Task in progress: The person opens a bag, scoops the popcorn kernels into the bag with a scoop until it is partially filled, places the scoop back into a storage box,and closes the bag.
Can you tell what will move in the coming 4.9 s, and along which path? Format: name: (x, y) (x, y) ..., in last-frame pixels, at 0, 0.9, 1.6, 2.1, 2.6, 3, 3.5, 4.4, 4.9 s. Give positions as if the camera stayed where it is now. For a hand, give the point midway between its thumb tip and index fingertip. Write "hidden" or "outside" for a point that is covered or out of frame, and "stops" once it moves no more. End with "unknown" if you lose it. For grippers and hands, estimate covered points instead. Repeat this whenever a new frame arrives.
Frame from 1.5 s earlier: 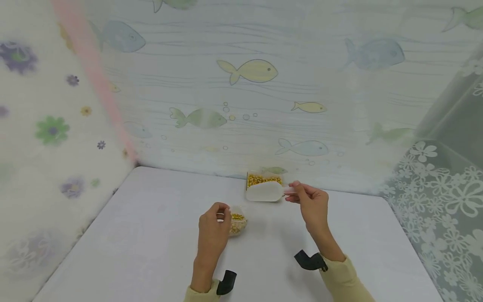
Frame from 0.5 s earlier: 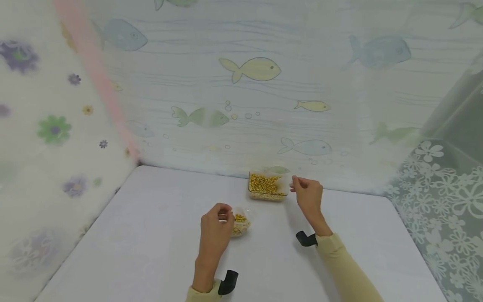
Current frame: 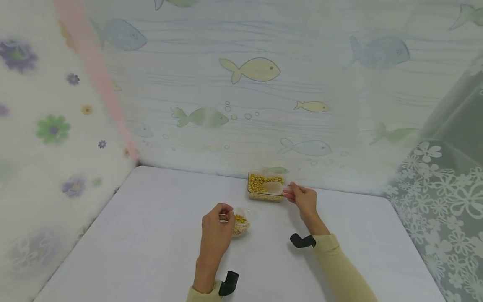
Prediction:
translucent plastic scoop: (275, 189) (274, 186) (276, 188) (274, 195) (268, 203) (262, 207) (257, 209) (278, 187) (274, 187)
right hand: (289, 184) (292, 189) (296, 191) (294, 193) (285, 196) (279, 196) (273, 197) (298, 184) (287, 184)

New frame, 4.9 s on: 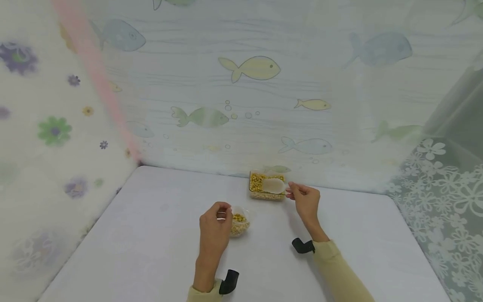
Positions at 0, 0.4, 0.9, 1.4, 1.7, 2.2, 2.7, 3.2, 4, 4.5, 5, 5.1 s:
translucent plastic scoop: (275, 186) (272, 186) (271, 186) (276, 183) (276, 183) (275, 188) (265, 204) (258, 209) (261, 204) (281, 185) (279, 183) (278, 183)
right hand: (288, 182) (284, 183) (285, 186) (292, 187) (293, 187) (294, 189) (283, 196) (276, 196) (282, 193) (298, 179) (290, 177) (289, 178)

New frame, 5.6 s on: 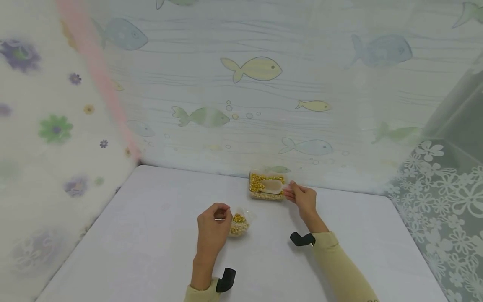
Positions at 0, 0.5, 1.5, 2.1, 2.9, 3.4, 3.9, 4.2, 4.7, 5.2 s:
translucent plastic scoop: (274, 186) (275, 185) (275, 187) (270, 198) (259, 209) (258, 208) (276, 191) (281, 187) (284, 185) (273, 187)
right hand: (288, 183) (289, 185) (295, 188) (292, 194) (281, 198) (279, 198) (296, 186) (298, 183) (295, 180) (286, 181)

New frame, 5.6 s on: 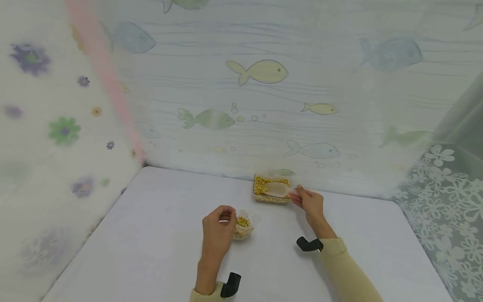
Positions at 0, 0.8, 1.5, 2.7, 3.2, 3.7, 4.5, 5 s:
translucent plastic scoop: (278, 190) (280, 188) (277, 201) (265, 210) (284, 188) (281, 191) stops
right hand: (295, 187) (299, 191) (297, 199) (285, 203) (305, 185) (299, 185) (270, 208) (256, 217)

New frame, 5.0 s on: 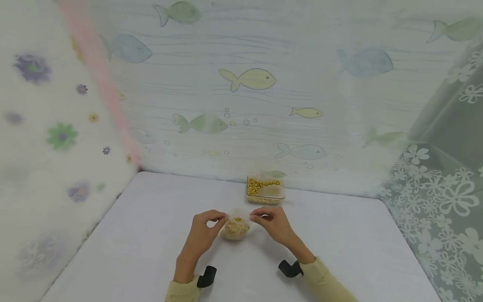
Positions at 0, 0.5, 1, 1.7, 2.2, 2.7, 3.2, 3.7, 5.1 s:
clear zip bag of popcorn kernels: (236, 226) (244, 228) (245, 229) (245, 230) (250, 225) (250, 227) (251, 227) (250, 226) (250, 222)
left hand: (227, 218) (232, 211) (234, 213) (239, 213) (241, 211) (246, 215) (250, 216) (245, 216) (238, 206)
right hand: (249, 216) (257, 210) (259, 211) (256, 215) (259, 215) (256, 216) (253, 217) (255, 217) (263, 209)

